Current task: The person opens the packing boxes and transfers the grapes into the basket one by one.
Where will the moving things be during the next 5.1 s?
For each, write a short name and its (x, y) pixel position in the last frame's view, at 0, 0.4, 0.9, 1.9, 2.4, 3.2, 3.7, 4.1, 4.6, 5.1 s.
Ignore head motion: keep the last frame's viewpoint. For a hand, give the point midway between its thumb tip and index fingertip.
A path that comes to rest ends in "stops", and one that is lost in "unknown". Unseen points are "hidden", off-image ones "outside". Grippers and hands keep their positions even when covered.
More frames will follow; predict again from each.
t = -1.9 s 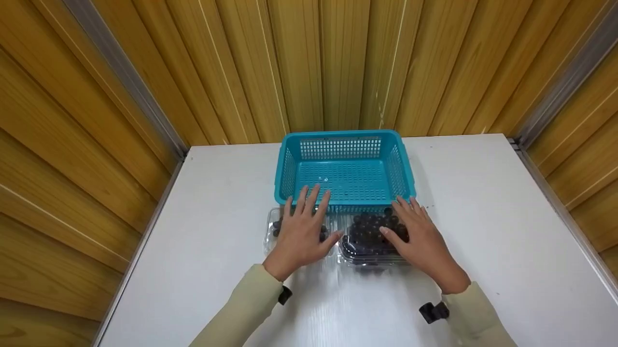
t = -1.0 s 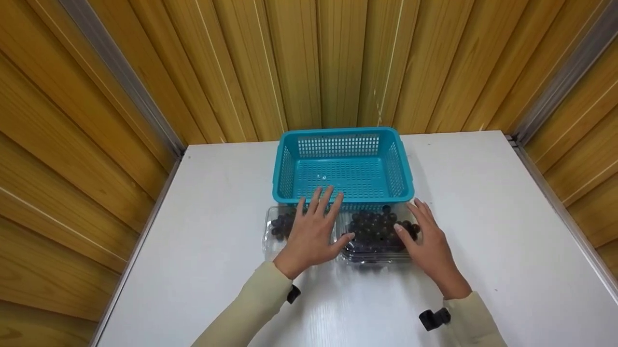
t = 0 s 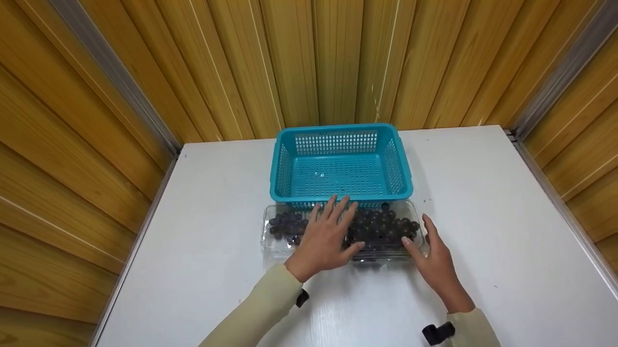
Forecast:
left hand: (365, 226) (369, 229) (375, 233) (380, 239) stops

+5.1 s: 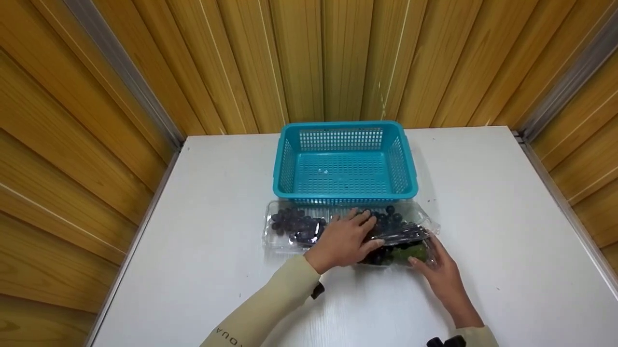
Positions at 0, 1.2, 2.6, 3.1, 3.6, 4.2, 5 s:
bunch of black grapes with green leaf: (387, 240) (386, 246) (387, 250) (387, 250) (388, 251) (390, 253) (391, 256)
left hand: (384, 233) (385, 230) (384, 229) (386, 223) (390, 215) (390, 209) (392, 207)
right hand: (425, 246) (427, 253) (428, 258) (429, 260) (432, 263) (434, 265) (436, 268)

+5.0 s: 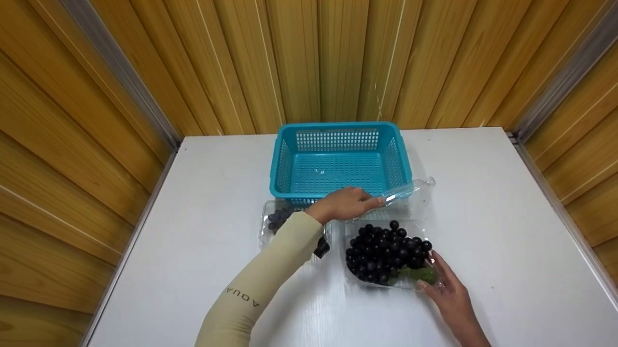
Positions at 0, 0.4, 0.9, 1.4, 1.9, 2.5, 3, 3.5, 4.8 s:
left hand: (387, 207) (387, 204) (386, 203) (385, 201) (387, 198) (388, 189) (388, 185) (389, 182) (405, 185)

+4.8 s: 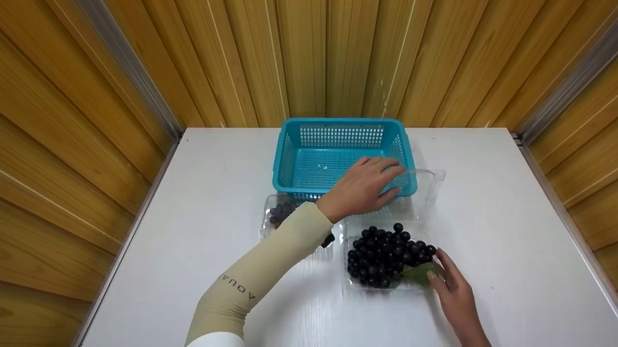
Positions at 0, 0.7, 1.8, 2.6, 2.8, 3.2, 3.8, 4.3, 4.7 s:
left hand: (408, 184) (414, 199) (413, 224) (409, 237) (407, 239) (407, 247) (407, 258) (407, 262) (409, 263)

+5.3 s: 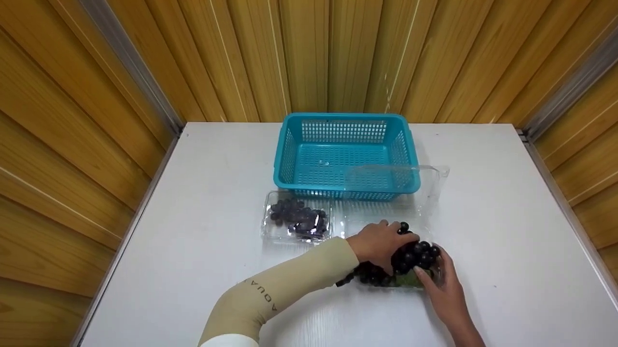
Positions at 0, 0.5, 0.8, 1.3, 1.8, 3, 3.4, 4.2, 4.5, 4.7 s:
large clear plastic clamshell box: (394, 230) (394, 230) (395, 230) (396, 231) (396, 233) (390, 245) stops
bunch of black grapes with green leaf: (396, 256) (396, 257) (395, 257) (398, 258) (401, 253) (406, 238) (408, 232) (403, 217) (399, 211) (395, 206)
left hand: (412, 260) (410, 253) (409, 253) (411, 252) (414, 242) (418, 229) (422, 222) (415, 205) (410, 200) (406, 195)
right hand: (432, 256) (431, 255) (431, 256) (431, 257) (437, 258) (451, 254) (457, 250) (450, 237) (446, 233) (442, 228)

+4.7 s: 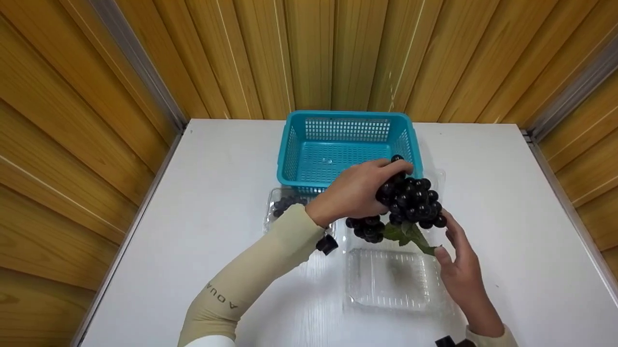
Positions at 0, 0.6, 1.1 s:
bunch of black grapes with green leaf: (398, 204) (385, 188) (369, 176)
left hand: (409, 193) (393, 177) (372, 164)
right hand: (445, 228) (435, 218) (425, 212)

